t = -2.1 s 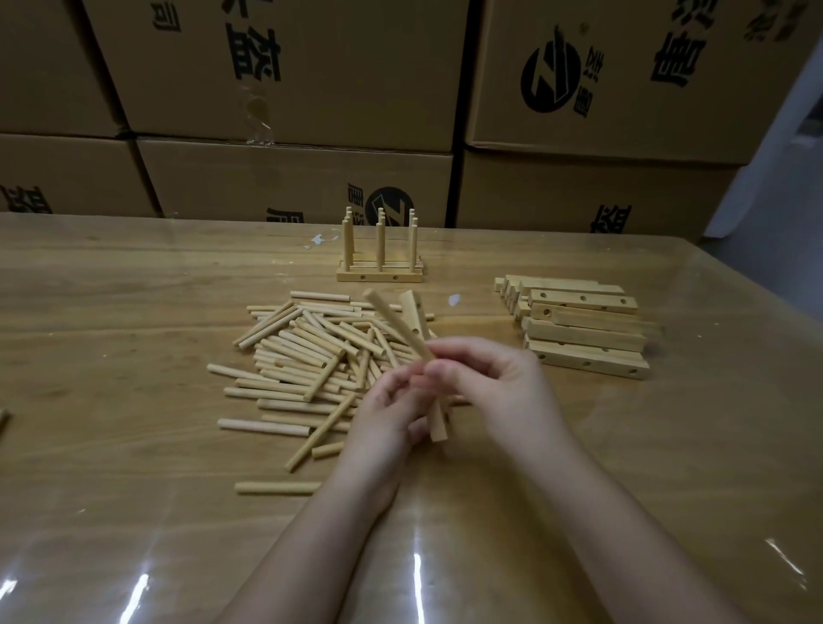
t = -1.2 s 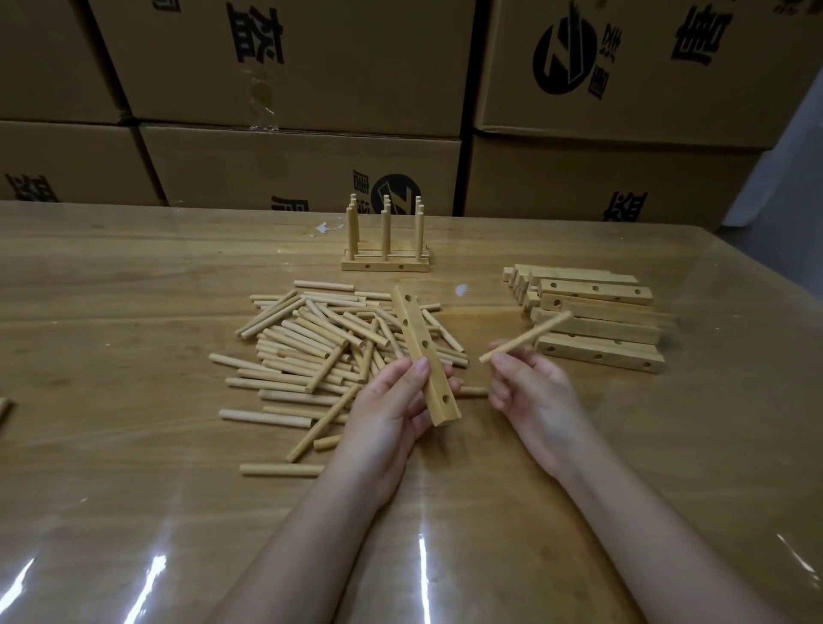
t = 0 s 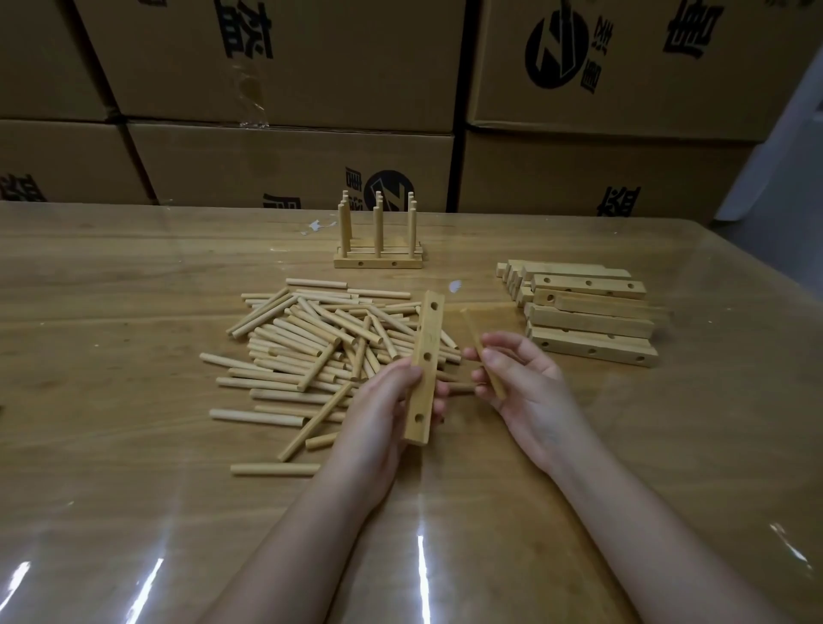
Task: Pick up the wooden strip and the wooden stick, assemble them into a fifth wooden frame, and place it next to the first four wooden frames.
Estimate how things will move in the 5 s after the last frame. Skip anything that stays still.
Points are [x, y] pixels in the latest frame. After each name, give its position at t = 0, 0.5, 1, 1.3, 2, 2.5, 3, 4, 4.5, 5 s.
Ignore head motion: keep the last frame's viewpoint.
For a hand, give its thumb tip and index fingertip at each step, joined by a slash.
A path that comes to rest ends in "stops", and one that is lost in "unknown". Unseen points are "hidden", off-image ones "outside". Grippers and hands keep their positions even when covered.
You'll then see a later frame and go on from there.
wooden strip with holes: [424, 368] [437, 370] [446, 374] [448, 364] [449, 372] [451, 376] [454, 377] [452, 378] [455, 383] [434, 364]
round wooden stick: [485, 354] [501, 348] [501, 345] [508, 350] [516, 354] [518, 358] [520, 359] [516, 360] [518, 365] [495, 340]
left hand: [420, 368]/[442, 361] [424, 375]/[452, 366] [441, 380]/[474, 365] [439, 368]/[456, 341] [446, 381]/[457, 347] [454, 385]/[457, 344] [457, 394]/[460, 346] [460, 388]/[465, 337] [465, 392]/[471, 339] [437, 363]/[437, 340]
right hand: [481, 357]/[477, 333] [497, 343]/[486, 333] [487, 345]/[487, 333] [488, 344]/[487, 334] [494, 347]/[495, 337] [495, 349]/[496, 341] [496, 346]/[490, 337] [491, 350]/[485, 351] [487, 348]/[473, 366] [527, 328]/[504, 341]

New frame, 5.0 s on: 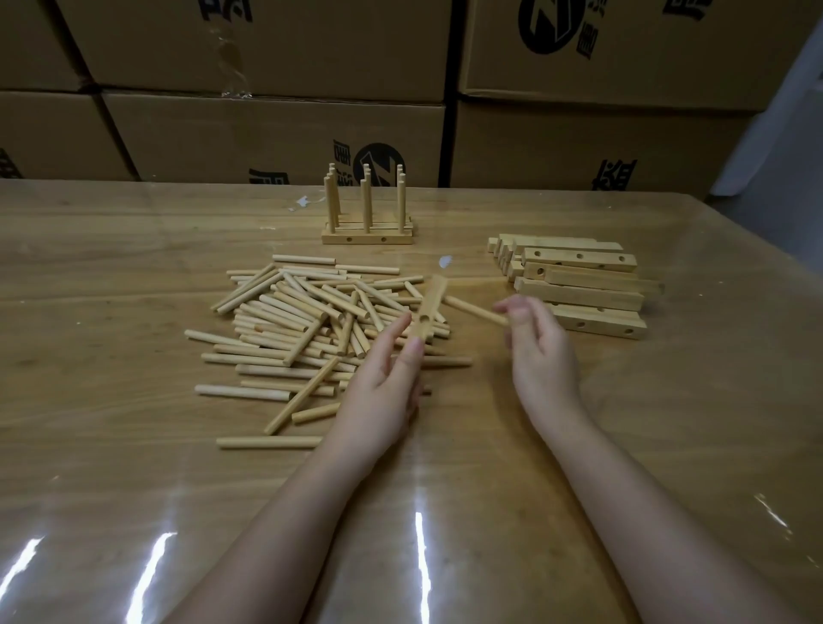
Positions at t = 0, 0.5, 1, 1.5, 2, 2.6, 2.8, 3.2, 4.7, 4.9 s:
wooden strip with holes: [419, 337] [370, 338] [371, 339] [369, 341] [392, 349] [393, 349] [393, 349] [397, 349] stops
round wooden stick: [481, 313] [412, 262] [412, 262] [402, 258] [433, 263] [433, 266] [440, 271] [444, 278] [454, 287] [452, 287]
round wooden stick: [435, 362] [438, 364] [466, 335] [481, 328] [433, 356] [440, 356] [443, 355] [450, 341] [459, 350] [457, 348]
left hand: [422, 336]/[423, 313] [360, 321]/[397, 328] [359, 317]/[398, 329] [361, 317]/[394, 333] [379, 324]/[416, 359] [382, 322]/[416, 359] [373, 331]/[408, 368] [389, 331]/[408, 362] [407, 338]/[419, 364] [405, 336]/[417, 362]
right hand: [514, 299]/[491, 314] [438, 367]/[429, 347] [474, 334]/[458, 345] [478, 316]/[451, 324] [422, 356]/[420, 351] [425, 356]/[424, 348] [424, 355]/[423, 347] [432, 345]/[431, 335] [439, 343]/[428, 340] [436, 341]/[426, 340]

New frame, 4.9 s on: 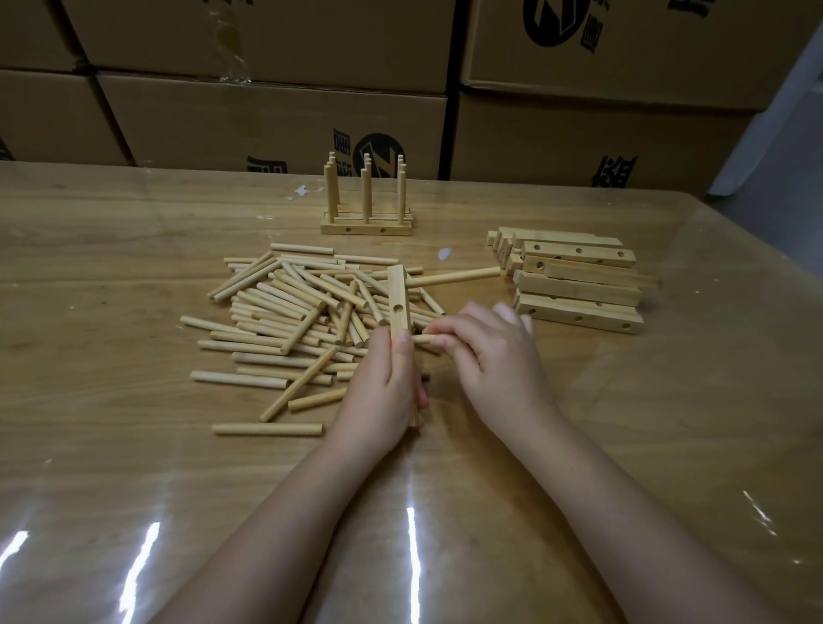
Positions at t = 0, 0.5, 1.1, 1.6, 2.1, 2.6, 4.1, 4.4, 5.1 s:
wooden strip with holes: [401, 342] [385, 329] [388, 334] [391, 336] [387, 334] [377, 330] [360, 329] stops
round wooden stick: [453, 277] [432, 264] [439, 271] [443, 274] [438, 268] [412, 251] [378, 244] stops
round wooden stick: [457, 338] [439, 320] [444, 328] [447, 332] [440, 324] [422, 302] [393, 285] stops
round wooden stick: [415, 340] [415, 340] [415, 340] [415, 340] [415, 340] [415, 340] [455, 320] [490, 301] [489, 297]
left hand: [404, 325]/[416, 351] [384, 315]/[401, 336] [389, 318]/[401, 352] [394, 320]/[405, 351] [383, 316]/[402, 351] [362, 311]/[394, 337] [340, 308]/[383, 323] stops
right hand: [435, 331]/[425, 330] [456, 317]/[447, 305] [453, 324]/[439, 318] [458, 326]/[441, 329] [467, 309]/[463, 265] [456, 324]/[440, 314] [462, 306]/[441, 323] [488, 297]/[475, 303] [483, 300]/[484, 293]

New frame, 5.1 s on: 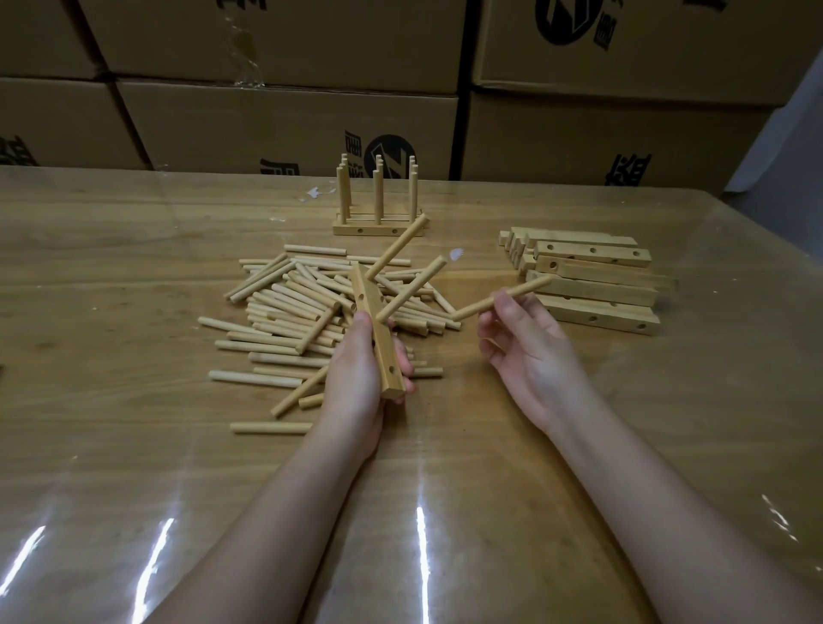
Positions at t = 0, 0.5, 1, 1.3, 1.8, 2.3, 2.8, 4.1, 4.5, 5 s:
round wooden stick: [397, 246] [387, 242] [387, 240] [396, 243] [409, 247] [409, 247] [409, 247] [435, 259] stops
round wooden stick: [411, 288] [401, 283] [402, 282] [412, 289] [424, 298] [425, 300] [425, 300] [444, 316] stops
round wooden stick: [503, 297] [438, 334] [427, 372] [431, 373] [438, 372] [438, 365] [438, 367] [452, 382] [449, 375] [451, 384]
left hand: [359, 309]/[399, 324] [355, 309]/[398, 324] [354, 309]/[395, 322] [356, 308]/[393, 328] [357, 310]/[390, 329] [359, 310]/[388, 333] [360, 309]/[389, 332] [379, 314]/[398, 341] stops
right hand: [497, 301]/[498, 293] [435, 359]/[430, 346] [427, 371]/[414, 373] [432, 368]/[410, 367] [430, 373]/[411, 364] [437, 361]/[428, 360] [437, 357]/[428, 358] [438, 377]/[423, 371] [443, 379]/[442, 383] [420, 371]/[430, 387]

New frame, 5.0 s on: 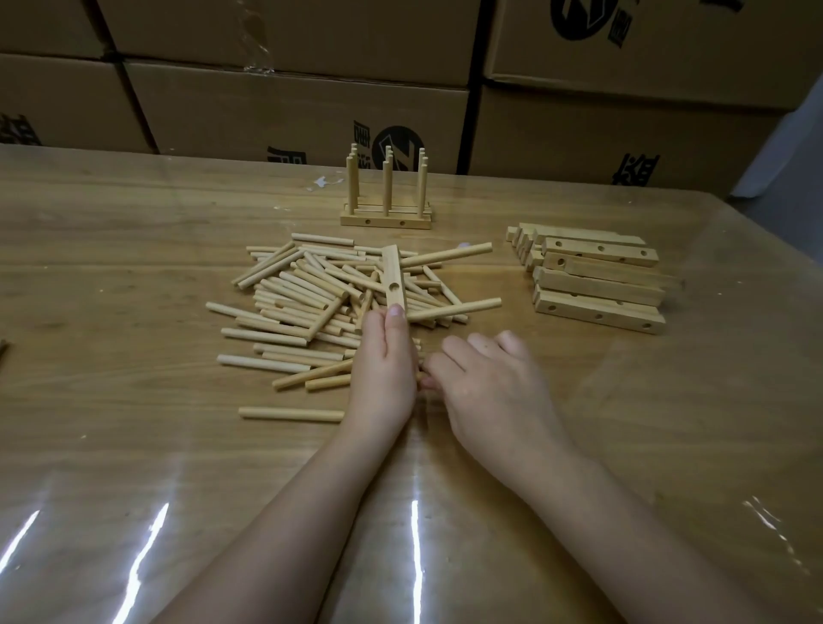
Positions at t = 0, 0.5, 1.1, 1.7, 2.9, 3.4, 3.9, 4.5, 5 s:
wooden strip with holes: [397, 319] [411, 322] [423, 328] [387, 318] [402, 322] [403, 319] [385, 300] [439, 316] [432, 324]
round wooden stick: [446, 255] [470, 264] [484, 278] [422, 247] [454, 266] [452, 262] [354, 219] [380, 260] [368, 269]
round wooden stick: [454, 309] [469, 321] [479, 335] [437, 296] [457, 320] [456, 318] [410, 249] [440, 261] [430, 272]
round wooden stick: [460, 376] hidden hidden [446, 354] [464, 381] [461, 380] [469, 273] [499, 257] [489, 263]
left hand: [391, 302]/[407, 331] [405, 308]/[419, 337] [420, 314]/[430, 339] [372, 300]/[400, 323] [395, 309]/[410, 338] [397, 306]/[410, 334] [395, 291]/[395, 295] [373, 285]/[375, 265] [368, 295]/[389, 293]
right hand: [429, 362]/[438, 378] [441, 394]/[443, 402] [426, 376]/[425, 383] [490, 313]/[474, 297] [435, 376]/[440, 385] [429, 370]/[428, 370] [458, 321]/[466, 296] [502, 308]/[500, 292] [493, 313]/[492, 298]

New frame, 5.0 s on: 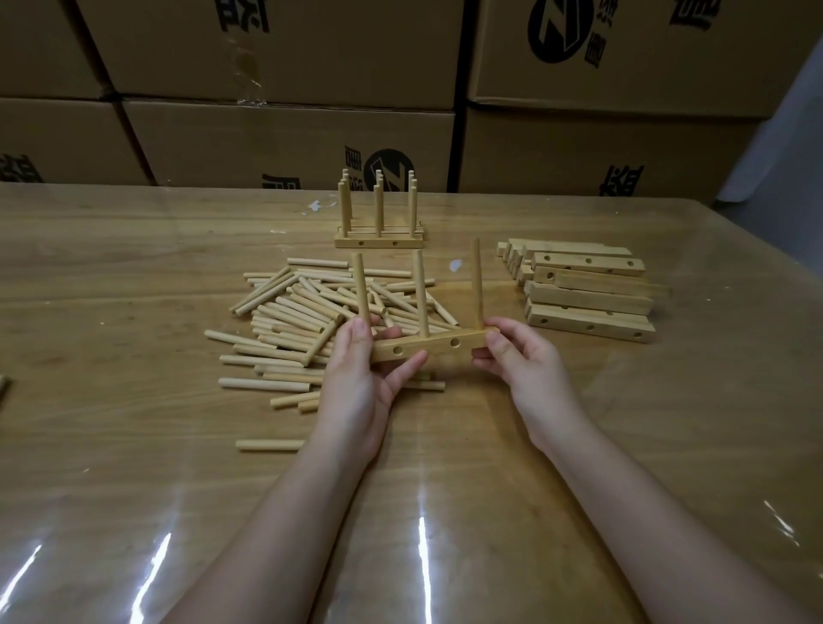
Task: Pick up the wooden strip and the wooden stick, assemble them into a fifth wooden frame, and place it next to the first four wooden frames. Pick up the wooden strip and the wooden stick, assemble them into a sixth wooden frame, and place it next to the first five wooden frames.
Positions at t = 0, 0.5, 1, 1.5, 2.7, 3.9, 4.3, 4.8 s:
wooden strip with holes: [426, 344] [450, 304] [387, 235] [381, 247] [376, 247] [378, 238] stops
round wooden stick: [361, 292] [409, 232] [348, 185] [343, 208] [343, 213] [342, 205] stops
round wooden stick: [420, 293] [464, 250] [395, 193] [379, 211] [378, 215] [377, 206] stops
round wooden stick: [477, 283] [523, 266] [444, 199] [418, 216] [416, 215] [411, 207] stops
left hand: [362, 317]/[383, 314] [398, 330]/[400, 324] [460, 370]/[462, 383] [461, 374]/[469, 378] [462, 378]/[467, 385] [459, 375]/[469, 379] [450, 371]/[460, 378] [446, 366]/[457, 376]
right hand: [485, 330]/[483, 315] [510, 319]/[512, 300] [448, 243]/[449, 228] [425, 247]/[424, 238] [410, 243]/[423, 237] [421, 246]/[423, 239] [502, 328]/[491, 329] [557, 318]/[548, 303]

